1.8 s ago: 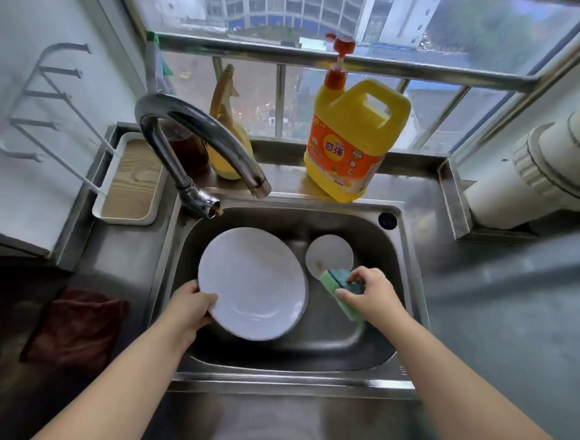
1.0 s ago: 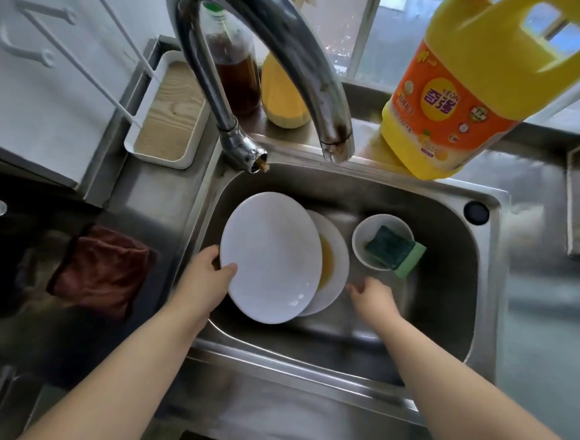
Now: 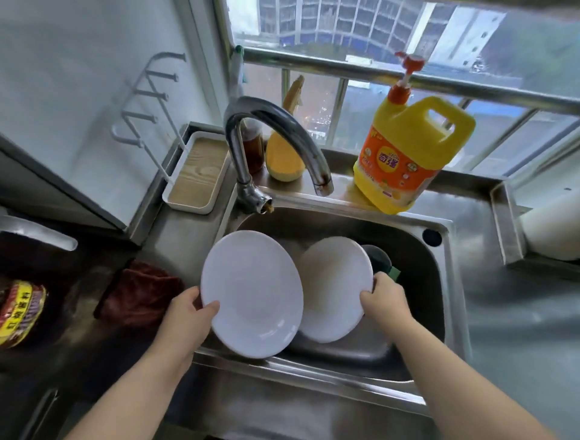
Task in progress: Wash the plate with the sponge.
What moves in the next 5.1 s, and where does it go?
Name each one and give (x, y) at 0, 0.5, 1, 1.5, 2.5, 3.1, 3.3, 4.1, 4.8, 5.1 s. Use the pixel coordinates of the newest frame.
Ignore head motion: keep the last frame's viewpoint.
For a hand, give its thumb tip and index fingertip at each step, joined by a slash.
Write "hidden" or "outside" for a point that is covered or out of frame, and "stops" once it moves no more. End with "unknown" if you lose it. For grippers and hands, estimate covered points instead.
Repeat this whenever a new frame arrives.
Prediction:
white plate: (252, 293) (274, 298) (290, 268) (285, 261) (288, 323) stops
white plate: (332, 289) (385, 290) (382, 286) (355, 289) (296, 283) (287, 279) (287, 277) (311, 267) (313, 253) (315, 262)
green sponge: (390, 271) (390, 271) (390, 271) (390, 271) (390, 271) (366, 269) (368, 267) (339, 278) (320, 287) (361, 275)
left hand: (216, 302)/(221, 290) (245, 291)/(239, 280) (258, 287)/(256, 276) (263, 287)/(260, 283) (260, 297)/(253, 286) (257, 284)/(250, 269) (255, 285)/(252, 272) (267, 281)/(273, 269) (270, 266)/(278, 254) (267, 264)/(277, 257)
right hand: (364, 291)/(366, 290) (432, 297)/(438, 304) (419, 315)/(424, 314) (394, 314)/(395, 310) (330, 304)/(335, 297) (363, 281)/(369, 259) (372, 277)/(372, 255) (351, 291)/(332, 261) (325, 302)/(315, 265) (365, 289)/(355, 256)

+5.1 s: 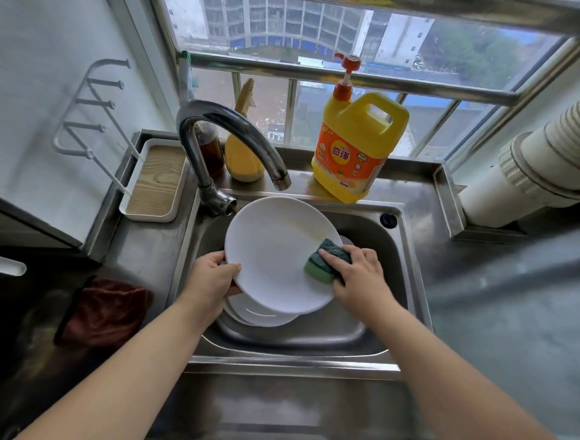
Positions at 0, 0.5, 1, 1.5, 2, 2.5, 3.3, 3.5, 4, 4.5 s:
white plate: (284, 255) (290, 249) (294, 242) (299, 245) (282, 249) (281, 245) (279, 252) (279, 250) (283, 254) (277, 258)
green sponge: (327, 261) (305, 278) (303, 274) (299, 280) (310, 267) (307, 268) (307, 272) (321, 257) (300, 275) (313, 273)
left hand: (238, 263)/(247, 254) (239, 252)/(249, 244) (262, 248)/(253, 229) (287, 288)/(289, 264) (265, 284)/(266, 258) (260, 277)/(261, 250) (252, 277)/(257, 256) (242, 265)/(251, 248) (265, 256)/(261, 243) (255, 283)/(259, 245)
right hand: (333, 274)/(321, 245) (306, 264)/(302, 246) (300, 269)/(329, 239) (291, 270)/(307, 234) (308, 276)/(303, 248) (305, 278)/(300, 251) (310, 281)/(297, 258) (312, 268)/(311, 240) (308, 304)/(296, 274) (314, 278)/(310, 253)

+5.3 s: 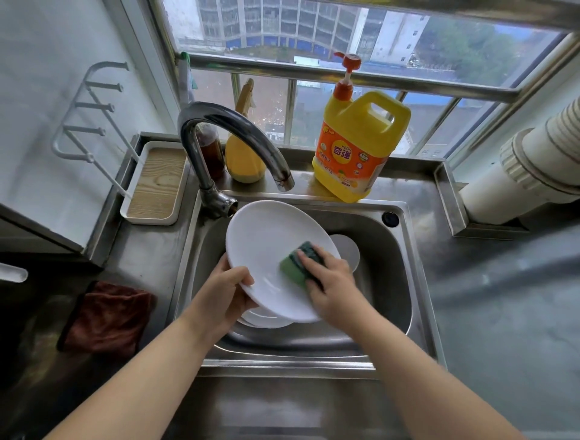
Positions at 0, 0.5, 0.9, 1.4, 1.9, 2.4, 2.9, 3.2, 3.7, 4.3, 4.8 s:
white plate: (283, 260) (286, 265) (280, 258) (291, 252) (290, 257) (288, 256) (293, 256) (291, 261) (297, 254) (284, 250) (279, 241)
green sponge: (302, 264) (310, 261) (287, 289) (292, 271) (320, 274) (318, 266) (317, 247) (300, 277) (272, 251) (327, 228) (276, 274)
left hand: (257, 283)/(267, 247) (255, 289)/(267, 253) (243, 260)/(254, 238) (280, 262)/(265, 233) (255, 274)/(254, 230) (253, 273)/(254, 231) (259, 275)/(263, 232) (253, 277)/(258, 234) (267, 264)/(268, 220) (254, 273)/(252, 221) (247, 265)/(246, 225)
right hand: (307, 277)/(297, 250) (316, 276)/(305, 249) (288, 308)/(277, 269) (302, 297)/(293, 271) (322, 281)/(318, 255) (318, 276)/(315, 249) (314, 256)/(317, 230) (308, 294)/(295, 266) (273, 264)/(268, 233) (336, 241)/(326, 218) (282, 288)/(270, 257)

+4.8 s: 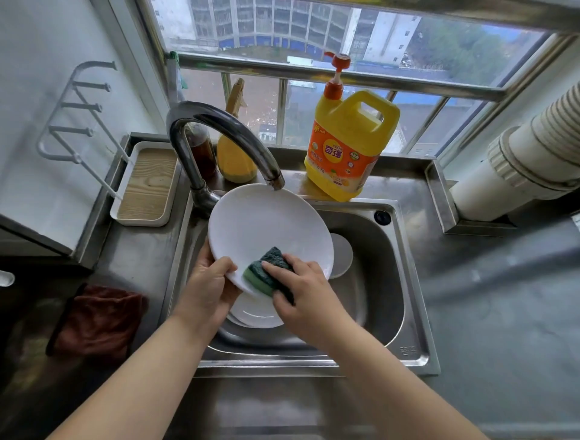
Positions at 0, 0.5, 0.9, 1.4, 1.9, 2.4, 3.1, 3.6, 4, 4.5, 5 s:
white plate: (271, 240) (276, 241) (281, 240) (283, 247) (281, 245) (280, 247) (282, 257) (278, 262) (276, 268) (268, 250) (289, 267)
green sponge: (268, 274) (283, 266) (299, 267) (281, 269) (275, 272) (275, 271) (263, 265) (260, 269) (300, 228) (269, 279) (301, 221)
left hand: (239, 265)/(237, 225) (237, 255)/(243, 218) (234, 258)/(241, 224) (273, 267)/(269, 237) (254, 266)/(257, 230) (248, 261)/(252, 228) (250, 275)/(259, 232) (253, 286)/(260, 244) (245, 292)/(250, 243) (235, 274)/(237, 232) (251, 284)/(262, 242)
right hand: (274, 288)/(262, 257) (287, 280)/(279, 248) (313, 306)/(294, 258) (277, 293)/(279, 258) (275, 287)/(269, 254) (278, 283)/(271, 250) (263, 283)/(256, 250) (262, 287)/(254, 256) (304, 244)/(300, 217) (272, 296)/(262, 263) (297, 231)/(301, 202)

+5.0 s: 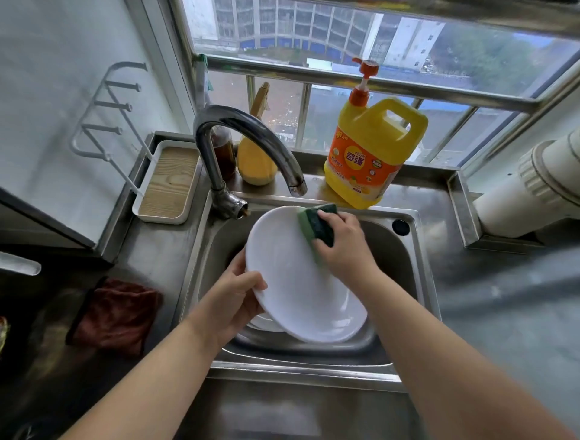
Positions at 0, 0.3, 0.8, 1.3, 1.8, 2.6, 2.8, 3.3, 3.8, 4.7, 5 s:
white plate: (305, 274) (305, 276) (284, 258) (280, 248) (292, 255) (317, 266) (300, 279) (315, 271) (312, 275) (301, 278) (300, 273)
green sponge: (318, 228) (260, 236) (324, 260) (339, 270) (342, 315) (332, 295) (347, 273) (336, 213) (336, 217) (293, 233) (341, 225)
left hand: (268, 289)/(279, 247) (271, 285)/(281, 243) (255, 277)/(253, 233) (244, 268)/(246, 227) (242, 259)/(252, 246) (295, 270)/(293, 281) (276, 250)/(286, 265) (288, 240)/(298, 253) (281, 244)/(294, 260) (271, 248)/(284, 261) (268, 247)/(280, 266)
right hand: (314, 238)/(320, 209) (258, 251)/(257, 218) (319, 265)/(324, 240) (342, 288)/(333, 258) (343, 323)/(325, 264) (339, 298)/(323, 251) (354, 280)/(343, 240) (328, 222)/(340, 188) (330, 224)/(341, 191) (283, 249)/(292, 210) (341, 230)/(356, 207)

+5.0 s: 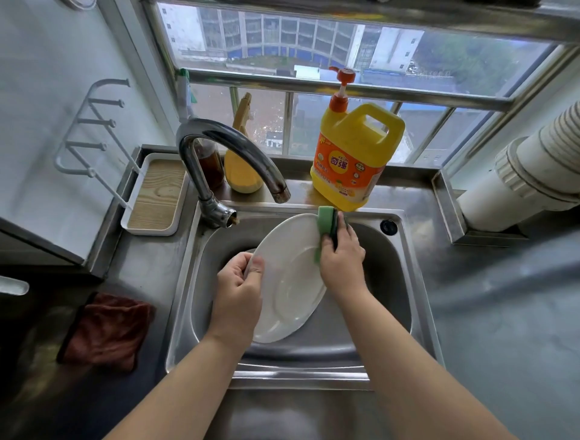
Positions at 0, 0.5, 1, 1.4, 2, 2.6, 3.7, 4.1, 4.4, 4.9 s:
white plate: (288, 278) (287, 275) (285, 277) (287, 267) (298, 273) (304, 291) (294, 283) (289, 284) (288, 279) (285, 275)
green sponge: (328, 228) (327, 226) (322, 223) (355, 262) (366, 238) (344, 225) (328, 226) (302, 228) (316, 233) (314, 236)
left hand: (255, 254)/(268, 271) (255, 250)/(267, 268) (246, 250)/(260, 264) (235, 246)/(249, 252) (238, 275)/(246, 258) (284, 245)/(282, 259) (265, 249)/(276, 268) (257, 248)/(269, 265) (253, 246)/(261, 269) (254, 241)/(260, 264)
right hand: (328, 233)/(341, 209) (326, 231)/(341, 207) (318, 230)/(331, 205) (346, 256)/(349, 245) (346, 248)/(362, 214) (331, 243)/(341, 195) (323, 228)/(338, 205) (295, 238)/(310, 202) (305, 236)/(324, 206) (309, 240)/(329, 212)

